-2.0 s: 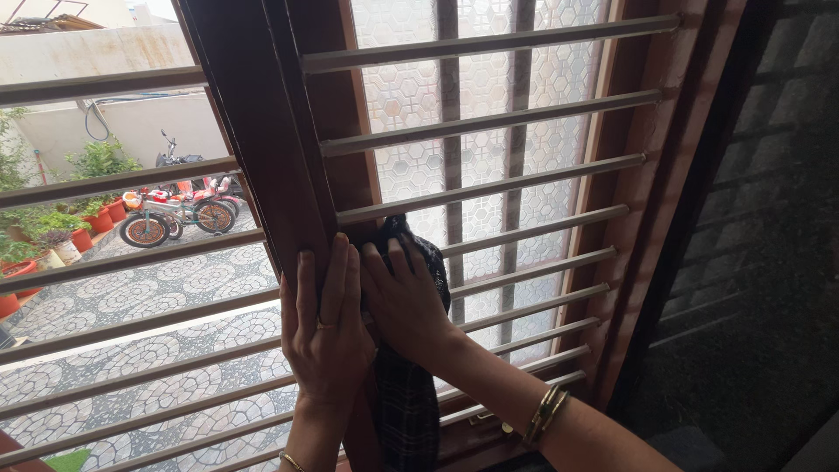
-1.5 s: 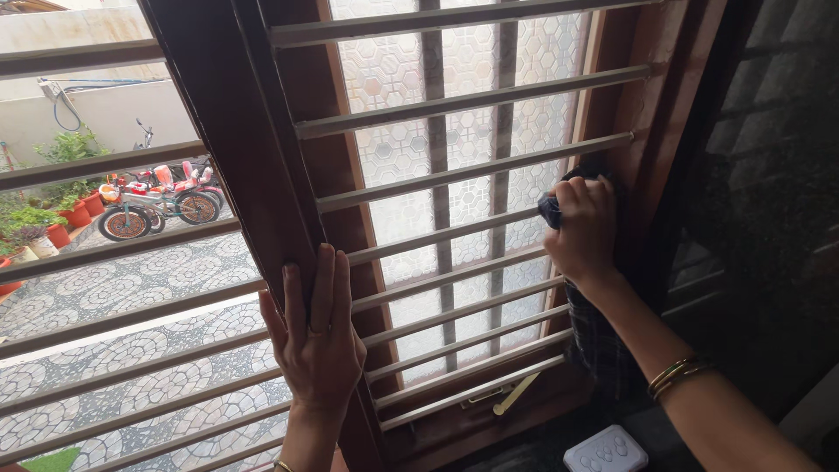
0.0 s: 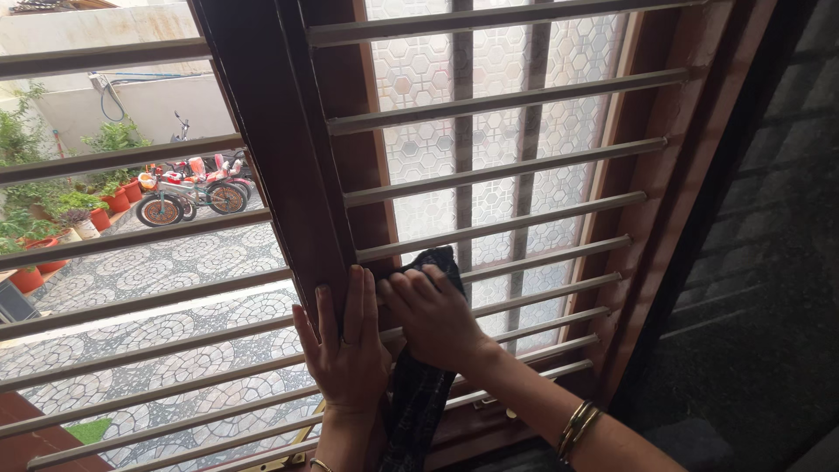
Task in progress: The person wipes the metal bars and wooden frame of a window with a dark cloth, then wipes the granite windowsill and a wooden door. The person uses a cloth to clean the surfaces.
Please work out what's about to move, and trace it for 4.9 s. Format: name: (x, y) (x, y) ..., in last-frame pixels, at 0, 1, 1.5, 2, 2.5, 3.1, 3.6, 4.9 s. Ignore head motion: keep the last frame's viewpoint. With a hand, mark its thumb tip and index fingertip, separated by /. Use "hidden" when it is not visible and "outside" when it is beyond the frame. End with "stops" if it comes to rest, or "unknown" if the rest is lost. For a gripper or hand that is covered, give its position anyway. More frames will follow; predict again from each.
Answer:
dark blue plaid cloth: (422, 361) (491, 355) (496, 371) (566, 378) (464, 420) (540, 402) (505, 414) (521, 425)
left hand: (364, 320)/(366, 278) (356, 320)/(366, 274) (361, 327)/(368, 282) (367, 353)/(376, 309) (370, 350)/(377, 311) (374, 380)/(385, 342) (405, 372)/(388, 343) (384, 377)/(392, 343)
right hand: (410, 315)/(393, 277) (533, 278)/(516, 247) (431, 373)/(416, 328) (588, 293)/(579, 274) (420, 342)/(405, 319) (539, 350)/(553, 311) (502, 342)/(493, 337) (449, 417)/(431, 379)

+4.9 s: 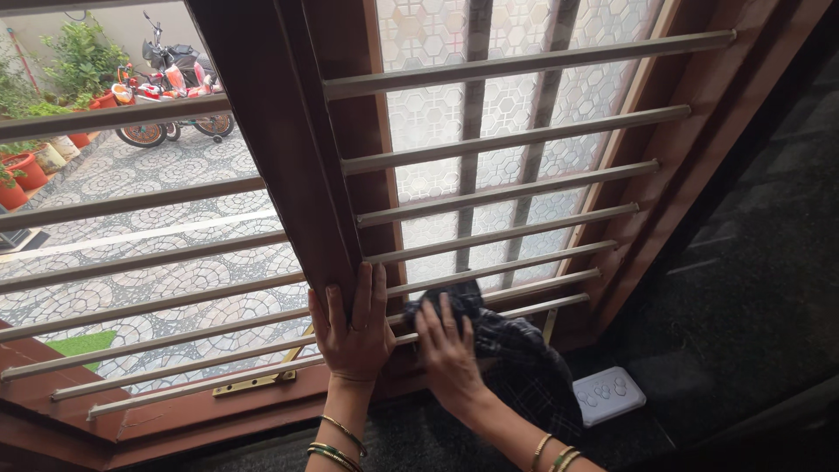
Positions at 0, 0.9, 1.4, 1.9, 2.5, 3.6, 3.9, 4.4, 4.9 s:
dark blue plaid cloth: (511, 357) (498, 380) (556, 380) (514, 425) outside hidden hidden hidden hidden
left hand: (373, 306)/(381, 271) (370, 308)/(382, 272) (371, 311)/(380, 273) (376, 319)/(379, 278) outside unknown
right hand: (439, 346)/(422, 309) (425, 382)/(399, 342) (552, 336)/(560, 302) (519, 376)/(503, 355) outside unknown

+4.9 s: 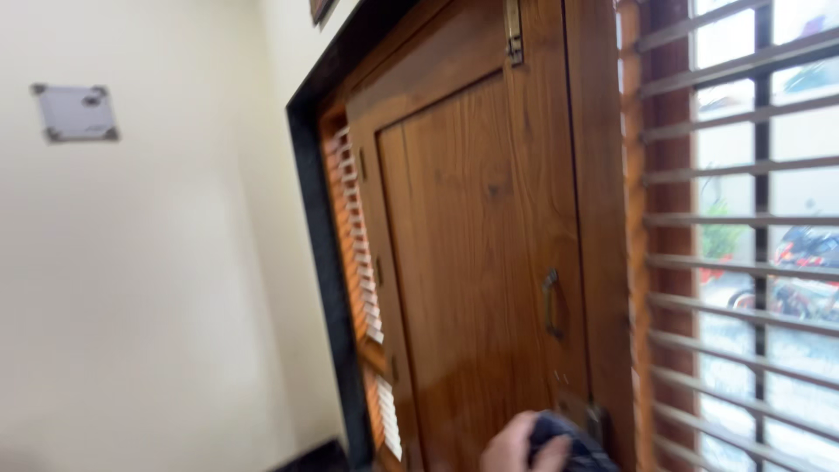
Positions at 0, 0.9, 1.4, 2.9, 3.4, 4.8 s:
dark blue plaid cloth: (570, 443) (537, 108) (482, 20) (371, 77) (359, 85) outside
left hand: (560, 443)/(548, 428) (390, 145)/(393, 135) (413, 117)/(411, 102) (379, 134)/(351, 113) (372, 128)/(352, 116) (424, 80)/(418, 53)

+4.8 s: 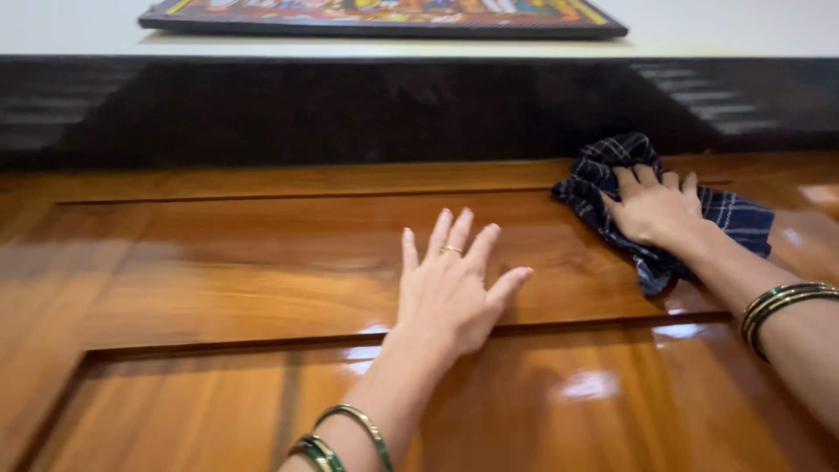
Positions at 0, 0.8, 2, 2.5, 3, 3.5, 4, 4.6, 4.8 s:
dark blue plaid cloth: (653, 210) (820, 353) (790, 199) (818, 212) (797, 199) outside outside outside outside
left hand: (524, 272)/(488, 224) (665, 278)/(607, 244) (714, 252)/(672, 215) (714, 256)/(672, 214) (715, 250)/(682, 224) outside outside/(832, 205) outside/(814, 206) outside/(820, 200)
right hand: (598, 197)/(616, 167) (790, 370)/(742, 338) (736, 184)/(737, 154) (750, 206)/(738, 172) (740, 198)/(716, 165) (804, 186)/(783, 156) outside outside outside

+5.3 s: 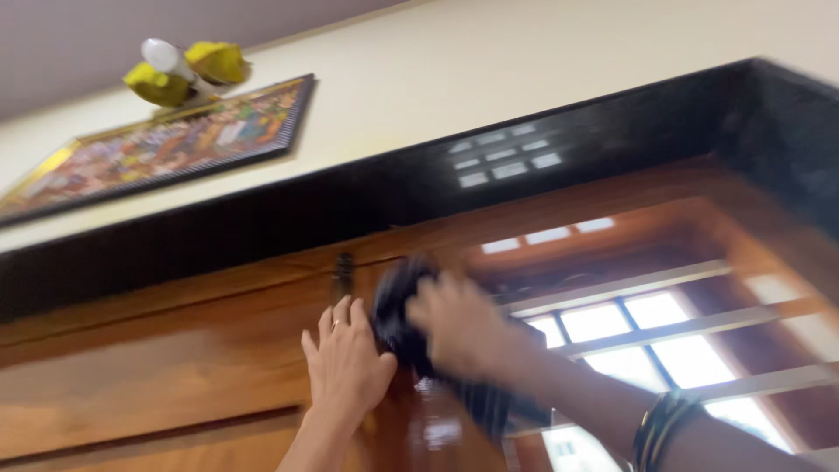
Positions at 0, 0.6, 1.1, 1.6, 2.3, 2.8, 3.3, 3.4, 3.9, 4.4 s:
dark blue plaid cloth: (452, 344) (398, 340) (398, 313) outside (276, 332) (283, 320) (65, 389) (59, 398) (266, 363) (82, 386)
left hand: (391, 350)/(358, 302) (305, 394)/(294, 342) (300, 393)/(292, 344) (292, 386)/(298, 346) (161, 419)/(145, 366) (79, 418)/(64, 374) outside outside outside outside
right hand: (440, 337)/(425, 303) (356, 330)/(360, 287) (365, 304)/(365, 272) outside/(297, 467) (218, 331)/(257, 287) (224, 315)/(274, 301) (9, 395)/(52, 344) (19, 408)/(51, 360) (233, 340)/(276, 316) (34, 394)/(79, 352)

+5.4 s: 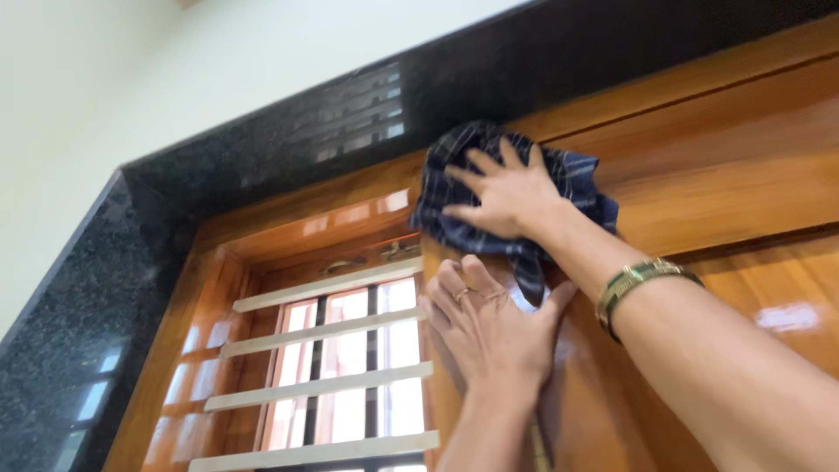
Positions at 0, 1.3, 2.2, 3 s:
dark blue plaid cloth: (505, 199) (603, 186) (356, 219) (228, 356)
left hand: (581, 287)/(470, 265) (473, 260)/(392, 208) (187, 339)/(164, 293) (140, 308)/(132, 263)
right hand: (448, 212)/(451, 164) (534, 166)/(577, 121) (303, 200)/(340, 171) (171, 364)/(177, 320)

